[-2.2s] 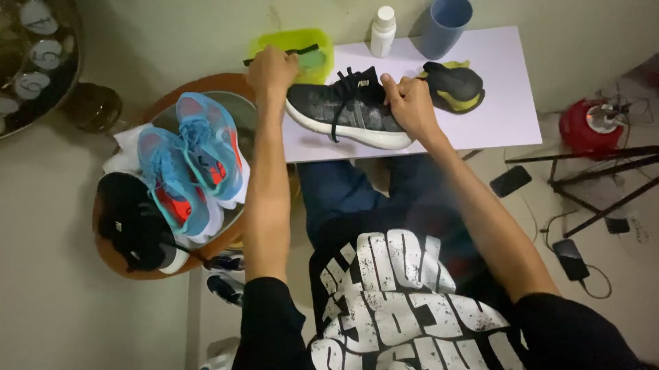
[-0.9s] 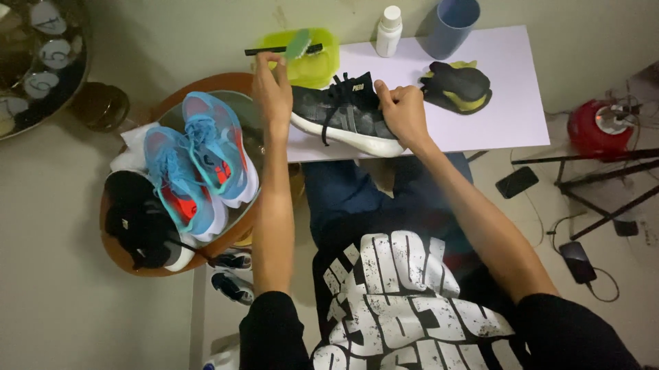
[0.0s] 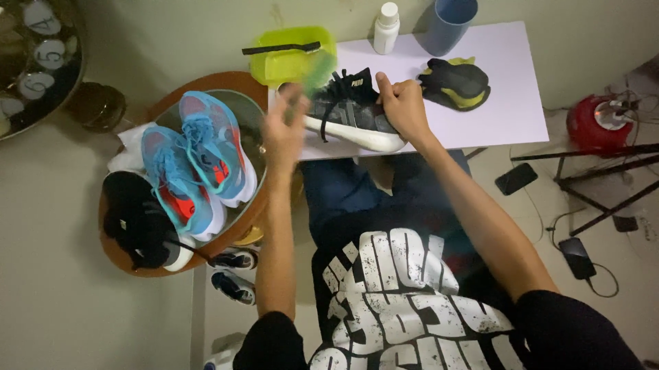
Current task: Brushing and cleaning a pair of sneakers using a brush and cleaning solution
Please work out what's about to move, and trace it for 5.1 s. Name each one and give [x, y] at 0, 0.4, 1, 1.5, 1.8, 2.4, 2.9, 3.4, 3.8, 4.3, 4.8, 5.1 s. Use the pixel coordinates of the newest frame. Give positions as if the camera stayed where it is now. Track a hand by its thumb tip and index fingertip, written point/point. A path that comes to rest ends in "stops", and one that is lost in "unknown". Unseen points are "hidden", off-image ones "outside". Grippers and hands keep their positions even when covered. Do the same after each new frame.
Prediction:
black sneaker with white sole: [348, 113] [339, 110] [342, 107] [340, 109] [339, 109] [336, 112] [334, 112] [338, 107] [342, 105] [346, 106] [351, 104] [352, 108]
green scrubbing brush: [314, 78] [359, 132] [367, 127] [355, 136] [365, 126] [355, 118] [356, 125] [373, 118] [369, 116] [382, 116] [389, 114] [369, 120]
left hand: [306, 98]/[302, 87] [348, 153]/[346, 130] [359, 155]/[353, 133] [342, 163]/[339, 142] [354, 148]/[353, 126] [341, 141]/[343, 119] [347, 143]/[347, 124] [352, 131]/[365, 112] [351, 129]/[357, 115] [365, 128]/[372, 112] [368, 126]/[380, 112] [351, 133]/[354, 113]
right hand: [378, 74]/[378, 109] [382, 70]/[380, 108] [387, 68]/[401, 104] [386, 69]/[400, 106] [406, 71]/[385, 108] [402, 79]/[382, 117] [399, 78]/[380, 116] [412, 68]/[396, 99] [402, 67]/[399, 97] [400, 71]/[401, 102] [400, 68]/[403, 100] [397, 63]/[407, 96]

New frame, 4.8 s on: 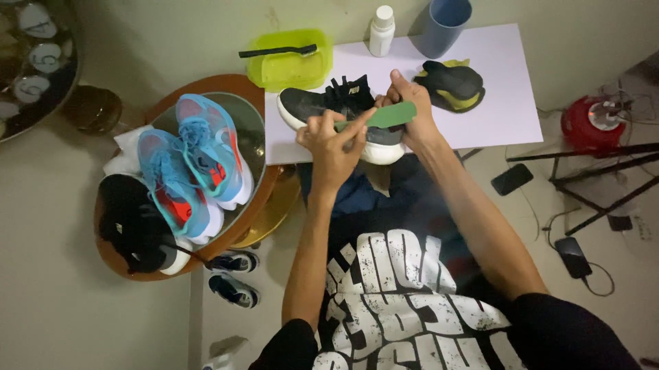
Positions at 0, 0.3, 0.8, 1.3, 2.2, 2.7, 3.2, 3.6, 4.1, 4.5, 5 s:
black sneaker with white sole: [346, 108] [347, 111] [346, 108] [345, 115] [357, 125] [367, 126] [351, 128] [359, 125] [360, 120] stops
green scrubbing brush: [384, 117] [364, 124] [375, 120] [379, 122] [325, 129] [347, 112] [308, 110] [317, 113] [312, 80] [301, 66] [295, 58]
left hand: [363, 129]/[374, 115] [346, 136]/[349, 116] [356, 129]/[362, 110] [357, 131]/[366, 112] [309, 142]/[311, 123] [338, 132]/[335, 112] [319, 129]/[310, 115] [338, 132]/[326, 116] [303, 102]/[300, 95] [283, 63]/[289, 58] [276, 57]/[275, 60]
right hand: [395, 72]/[398, 103] [391, 68]/[401, 100] [379, 71]/[395, 107] [377, 71]/[395, 107] [400, 67]/[408, 102] [398, 102]/[389, 83] [364, 110]/[363, 88] [363, 127]/[359, 110] [354, 147]/[360, 145] [345, 149]/[343, 141] [347, 145]/[345, 145]

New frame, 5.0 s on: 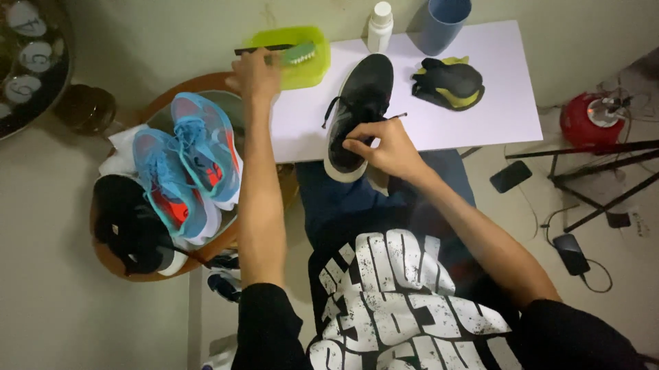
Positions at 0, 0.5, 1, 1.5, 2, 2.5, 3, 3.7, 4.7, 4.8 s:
green scrubbing brush: [292, 54] [278, 55] [328, 143] [322, 140] [333, 140] [336, 137] [334, 136] [314, 143] [342, 154] [347, 155]
left hand: [273, 53]/[272, 56] [262, 67]/[252, 60] [317, 141]/[302, 139] [313, 138]/[295, 134] [321, 139]/[307, 135] [326, 134]/[308, 134] [323, 135]/[306, 135] [305, 143]/[291, 145] [337, 151]/[319, 148] [337, 149]/[320, 146]
right hand: [345, 142]/[343, 143] [345, 138]/[349, 146] [350, 131]/[345, 139] [352, 129]/[346, 137] [356, 129]/[348, 135] [357, 143]/[342, 142] [350, 152]/[340, 140] [354, 140]/[344, 136] stops

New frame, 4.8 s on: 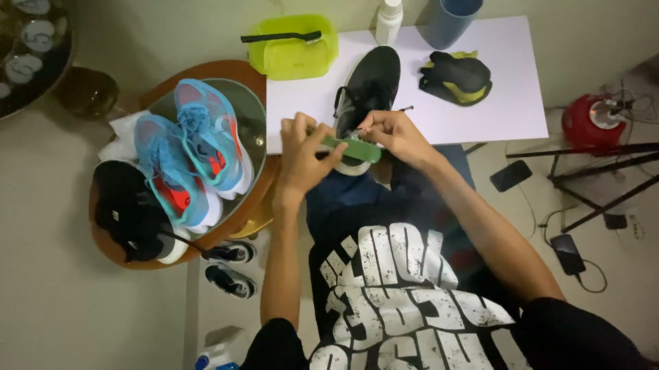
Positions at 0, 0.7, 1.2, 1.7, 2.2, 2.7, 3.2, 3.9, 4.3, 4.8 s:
black sneaker with white sole: [367, 104] [366, 105] [367, 104] [367, 104] [368, 104] [357, 107] [373, 112] stops
green scrubbing brush: [353, 149] [360, 155] [317, 143] [356, 154] [324, 146] [298, 53] [305, 52] [282, 57] [305, 140] [321, 124]
left hand: [343, 143]/[326, 139] [355, 151]/[337, 144] [309, 141]/[292, 140] [349, 147]/[329, 145] [316, 144]/[295, 143] [277, 63]/[271, 64] [291, 48]/[282, 43] [265, 69]/[259, 69] [291, 136]/[281, 134] [311, 121]/[295, 120]
right hand: [364, 132]/[359, 135] [364, 133]/[358, 135] [361, 128]/[356, 135] [359, 128]/[354, 134] [364, 121]/[352, 129] [358, 132]/[371, 134] [344, 129]/[347, 129] [345, 122]/[344, 124] [345, 116]/[341, 121] [352, 116]/[345, 121]

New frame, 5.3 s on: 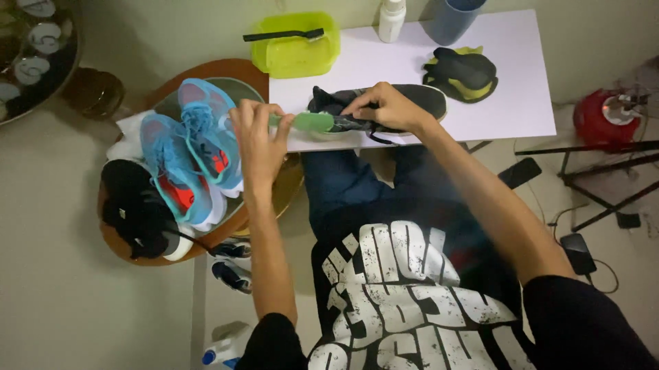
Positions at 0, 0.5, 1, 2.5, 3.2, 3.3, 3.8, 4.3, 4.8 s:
green scrubbing brush: [306, 122] [331, 129] [330, 126] [324, 123] [334, 125] [311, 124] [339, 121] [352, 120] [324, 123]
left hand: [295, 115]/[281, 118] [321, 122]/[309, 123] [323, 119]/[308, 120] [313, 117]/[299, 117] [324, 123]/[311, 123] [296, 123]/[283, 126] [326, 125]/[320, 128] [337, 124]/[330, 127] [307, 126]/[299, 129]
right hand: [352, 113]/[342, 116] [354, 114]/[342, 116] [355, 115]/[342, 116] [354, 115]/[340, 114] [355, 101]/[334, 103] [359, 91]/[334, 95] [354, 87]/[333, 97] [363, 80]/[335, 96] [367, 80]/[339, 96]

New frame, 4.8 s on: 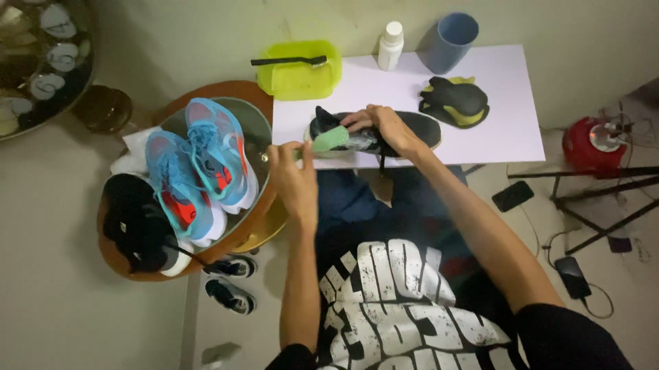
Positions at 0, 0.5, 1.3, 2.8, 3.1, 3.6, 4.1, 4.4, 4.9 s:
black sneaker with white sole: [373, 136] [371, 131] [367, 130] [380, 126] [382, 128] [381, 129] [398, 125] [407, 115] [406, 120]
green scrubbing brush: [325, 142] [354, 141] [297, 71] [317, 65] [299, 66] [289, 69] [309, 91] [347, 125] [361, 118]
left hand: [309, 144]/[301, 147] [340, 141]/[332, 143] [280, 76]/[281, 69] [299, 83]/[302, 78] [286, 83]/[287, 76] [283, 95]/[276, 76] [294, 107]/[293, 98] [338, 139]/[337, 126] [358, 132]/[359, 112]
right hand: [368, 103]/[340, 117] [368, 100]/[339, 116] [359, 122]/[340, 125] [359, 118]/[361, 103] [373, 92]/[372, 97] [382, 123]/[374, 109] [400, 120]/[389, 86] [412, 111]/[409, 72] [397, 96]/[408, 86]

